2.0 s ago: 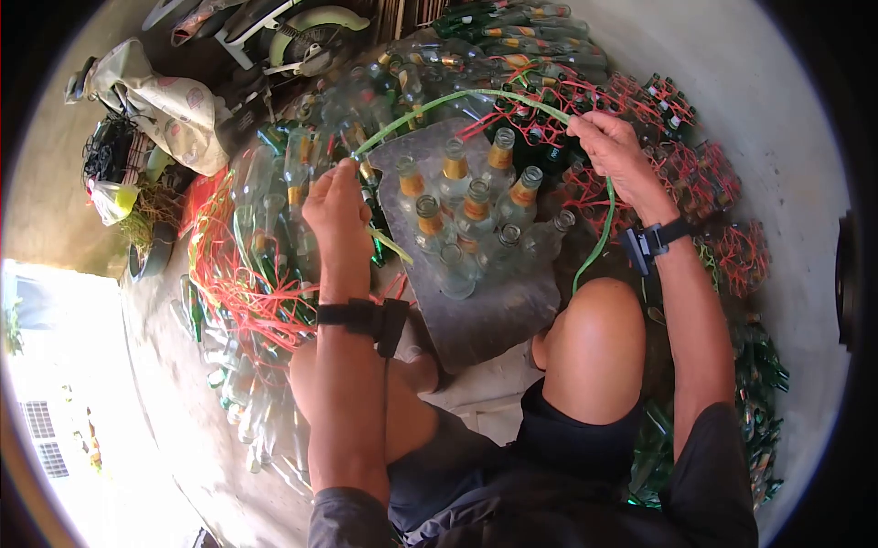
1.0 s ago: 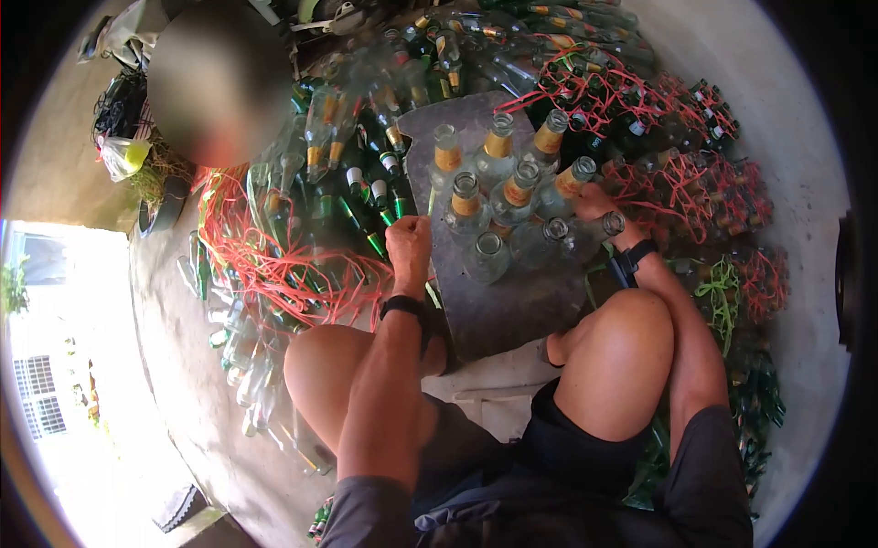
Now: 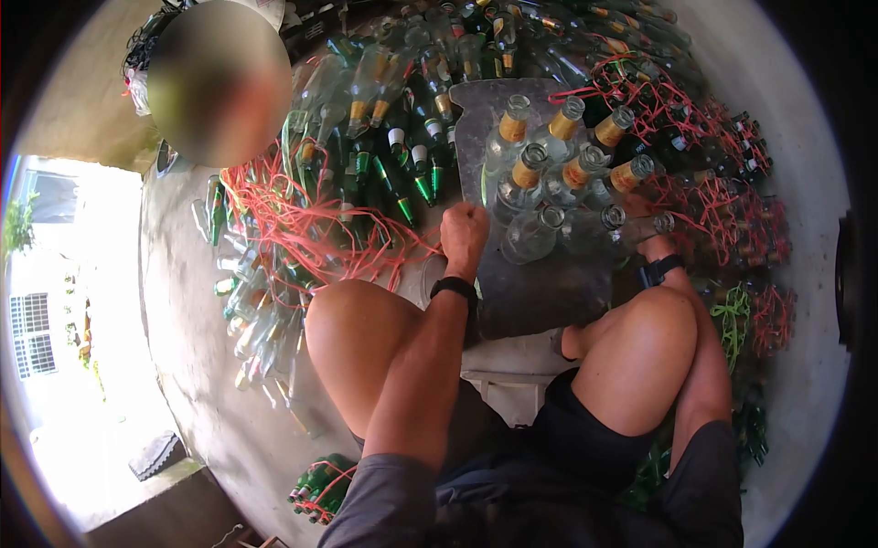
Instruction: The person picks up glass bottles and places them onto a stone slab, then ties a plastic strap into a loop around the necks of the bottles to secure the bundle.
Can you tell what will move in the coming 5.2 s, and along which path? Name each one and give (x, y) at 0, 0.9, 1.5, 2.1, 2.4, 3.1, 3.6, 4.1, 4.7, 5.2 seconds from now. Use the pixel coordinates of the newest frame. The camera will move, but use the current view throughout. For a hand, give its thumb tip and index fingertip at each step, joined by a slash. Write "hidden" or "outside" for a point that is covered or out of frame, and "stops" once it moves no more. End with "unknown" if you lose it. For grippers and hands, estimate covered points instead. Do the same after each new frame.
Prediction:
green plastic strap: (484, 185) (493, 217) (499, 234) (502, 246) (504, 249) (509, 258) (515, 263) (526, 267) (552, 263) (562, 263)
left hand: (478, 210)/(477, 215) (501, 255)/(500, 270) (519, 265)/(525, 273) (526, 266)/(533, 275) (526, 267)/(534, 276) (534, 267)/(541, 273) (540, 264)/(548, 271) (566, 277)/(571, 281) (596, 264)/(603, 268) (607, 265)/(612, 269)
right hand: (606, 200)/(603, 203) (621, 237)/(620, 250) (600, 266)/(600, 256) (599, 262)/(599, 251) (599, 259)/(600, 241) (598, 255)/(601, 246) (600, 262)/(601, 243) (602, 273)/(606, 271) (606, 304)/(597, 294) (618, 296)/(608, 293)

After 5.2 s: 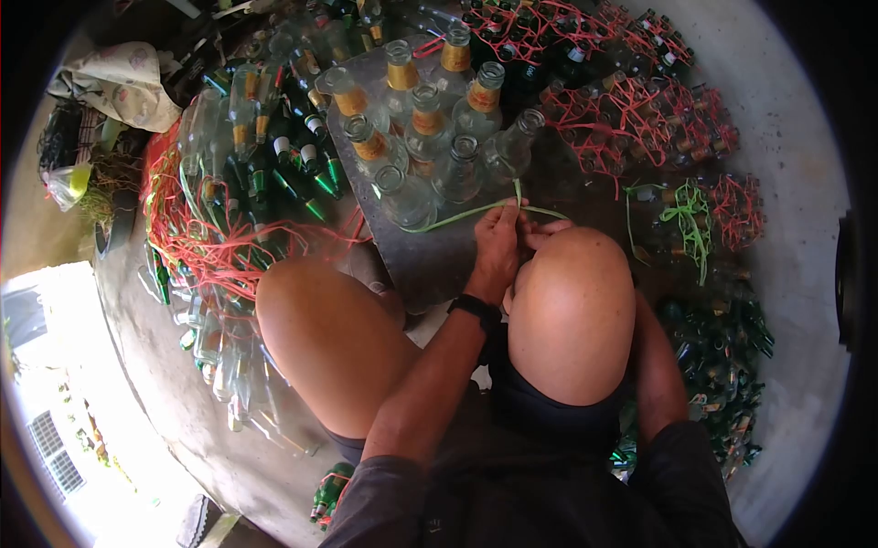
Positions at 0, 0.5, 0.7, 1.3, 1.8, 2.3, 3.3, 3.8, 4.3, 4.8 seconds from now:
left hand: (515, 201)/(524, 204) (519, 201)/(526, 206) (515, 200)/(517, 198) (522, 201)/(521, 193) (522, 196)/(521, 187) (522, 192)/(522, 187) (515, 185)/(519, 200) (521, 191)/(519, 203) (520, 194)/(520, 204) (510, 194)/(510, 199)
right hand: (539, 230)/(530, 230) (533, 198)/(530, 212) (536, 190)/(537, 209) (543, 186)/(544, 205) (546, 181)/(547, 199) (533, 164)/(536, 185) (525, 180)/(525, 189) (533, 185)/(525, 193) (534, 209)/(537, 210) (529, 174)/(538, 180)

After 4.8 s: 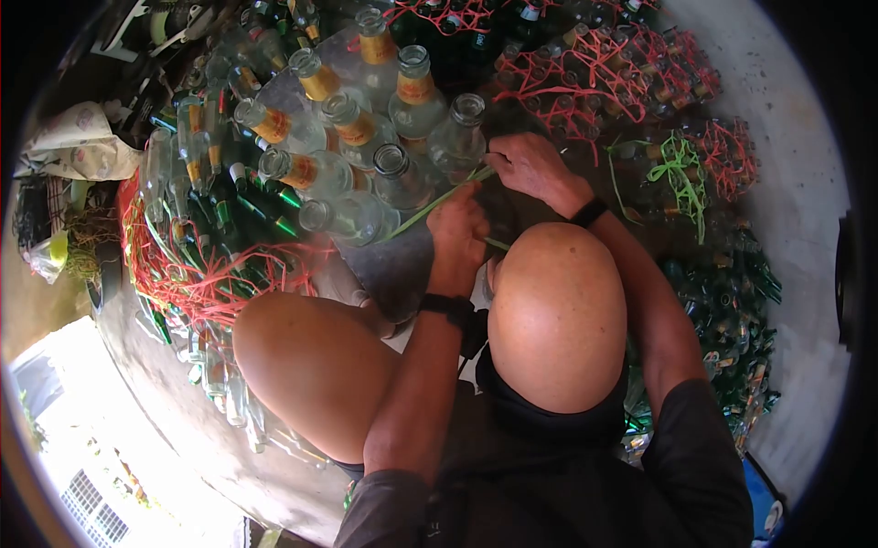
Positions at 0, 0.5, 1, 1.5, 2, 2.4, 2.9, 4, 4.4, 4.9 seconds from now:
left hand: (474, 182)/(476, 187) (474, 184)/(474, 183) (470, 187)/(475, 187) (467, 182)/(473, 183) (469, 184)/(470, 187) (469, 185)/(469, 187) (466, 187)/(470, 188) (480, 183)/(492, 184) (481, 183)/(493, 185) (470, 193)/(484, 196)
right hand: (493, 156)/(504, 160) (499, 161)/(513, 160) (488, 170)/(477, 158) (484, 173)/(485, 173) (480, 150)/(478, 150) (468, 135)/(473, 130) (471, 139)/(474, 128) (484, 170)/(486, 175) (481, 178)/(473, 172) (475, 182)/(474, 186)

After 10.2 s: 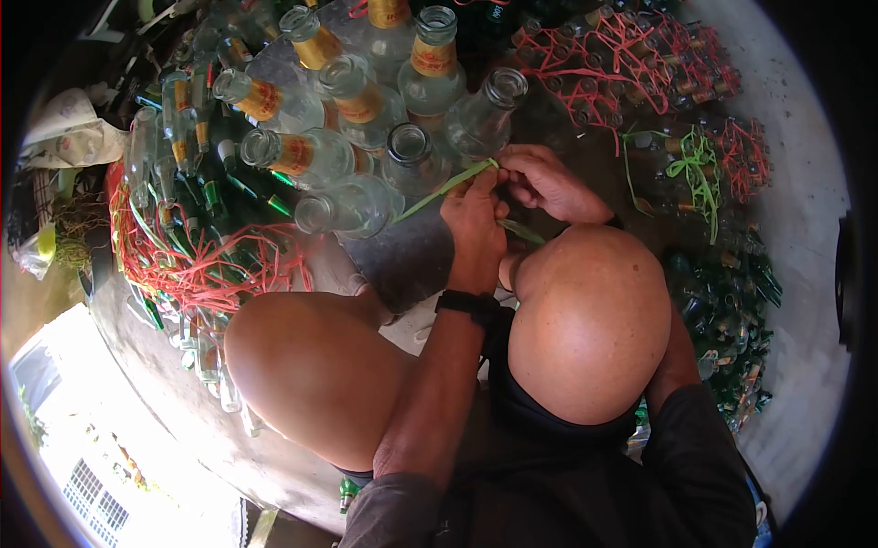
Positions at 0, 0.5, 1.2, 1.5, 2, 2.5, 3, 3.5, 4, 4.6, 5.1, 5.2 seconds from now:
green plastic strap: (464, 175) (464, 177) (468, 174) (471, 172) (473, 171) (466, 155) (532, 202) (658, 214) (676, 296) (483, 241) stops
left hand: (493, 167)/(491, 165) (492, 166)/(491, 170) (481, 180)/(484, 182) (482, 182)/(474, 193) (500, 170)/(512, 172) (472, 156)/(483, 158) (481, 172)/(497, 169) (524, 233)/(540, 216) (503, 259)/(504, 238) unknown
right hand: (505, 160)/(503, 169) (500, 154)/(502, 164) (494, 134)/(493, 150) (493, 132)/(490, 149) (539, 214)/(528, 195) (557, 222)/(548, 224) (597, 252)/(599, 253) (737, 246)/(730, 248) (700, 274)/(700, 268) (683, 288)/(687, 274) (682, 293)/(687, 277) (678, 297)/(684, 281)

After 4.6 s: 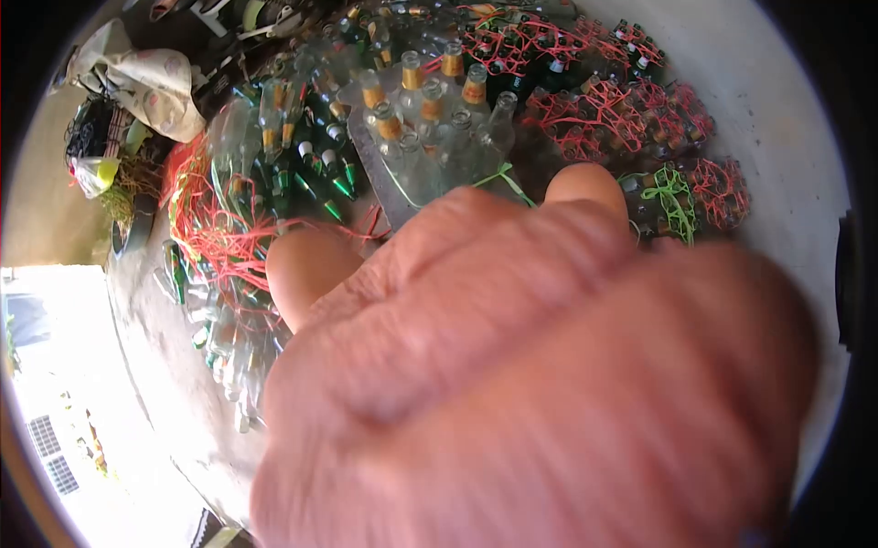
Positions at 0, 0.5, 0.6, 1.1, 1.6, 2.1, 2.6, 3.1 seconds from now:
left hand: (674, 363)/(713, 349) (597, 528)/(635, 527) (580, 526)/(614, 527) (496, 531)/(529, 541) (474, 216)/(471, 172) (473, 141)/(449, 103) (461, 142)/(443, 102) (465, 148)/(442, 103)
right hand: (653, 259)/(654, 247) (647, 250)/(649, 238) (643, 251)/(645, 239) (642, 248)/(644, 238) (631, 156)/(626, 133) (462, 52)/(460, 41) (705, 103)/(703, 97) (825, 248)/(825, 247)

